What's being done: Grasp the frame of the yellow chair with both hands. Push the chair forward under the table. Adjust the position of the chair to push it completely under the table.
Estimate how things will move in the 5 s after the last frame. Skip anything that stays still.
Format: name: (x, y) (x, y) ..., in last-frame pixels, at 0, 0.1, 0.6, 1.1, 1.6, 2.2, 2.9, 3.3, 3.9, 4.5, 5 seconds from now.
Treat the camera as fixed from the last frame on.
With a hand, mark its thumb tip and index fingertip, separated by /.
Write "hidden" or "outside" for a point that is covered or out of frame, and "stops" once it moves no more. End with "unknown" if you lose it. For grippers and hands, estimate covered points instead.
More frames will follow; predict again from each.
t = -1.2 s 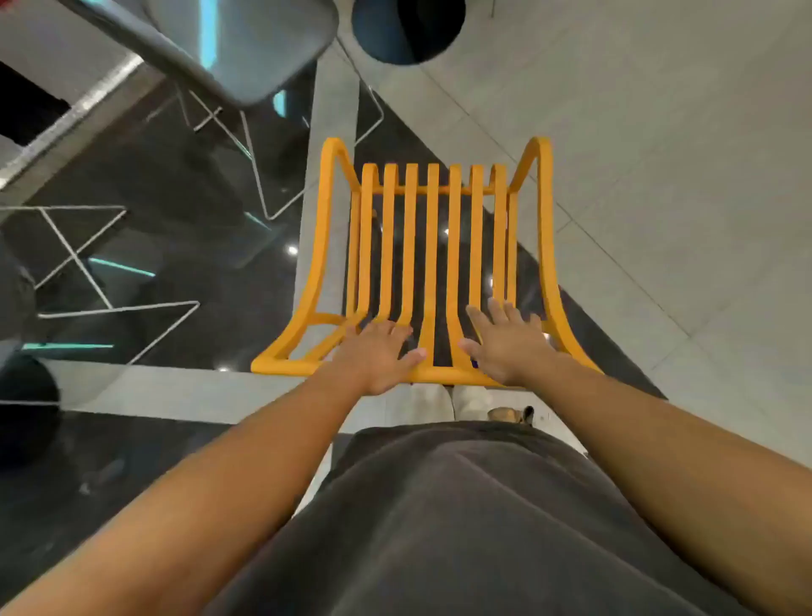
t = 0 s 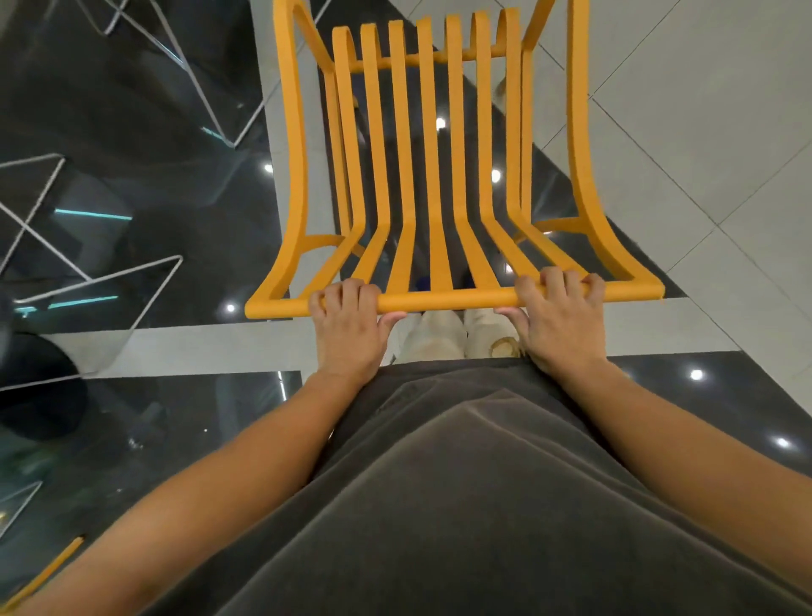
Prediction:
yellow slatted chair: (434, 175) (433, 151) outside outside outside outside outside outside outside outside outside
left hand: (398, 307)/(368, 300) (395, 278)/(364, 270) (391, 113)/(361, 106) outside outside outside outside outside outside outside outside
right hand: (506, 300)/(534, 283) (506, 271)/(537, 257) (540, 111)/(577, 101) outside outside outside outside outside outside outside outside

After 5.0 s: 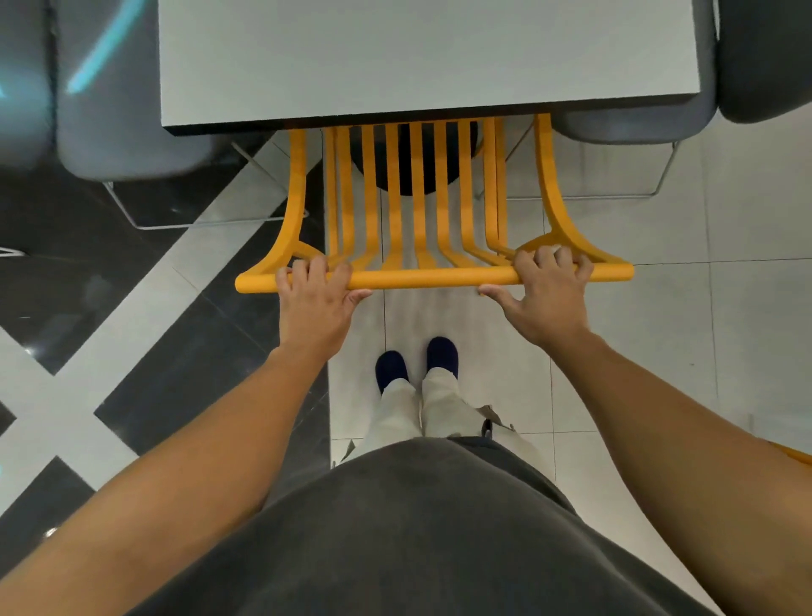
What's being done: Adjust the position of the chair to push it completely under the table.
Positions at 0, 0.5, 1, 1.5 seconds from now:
left hand: (361, 285)/(336, 275) (349, 282)/(312, 279) (378, 285)/(335, 284) (365, 283)/(322, 279)
right hand: (487, 280)/(520, 269) (475, 285)/(503, 274) (499, 277)/(530, 269) (486, 280)/(515, 268)

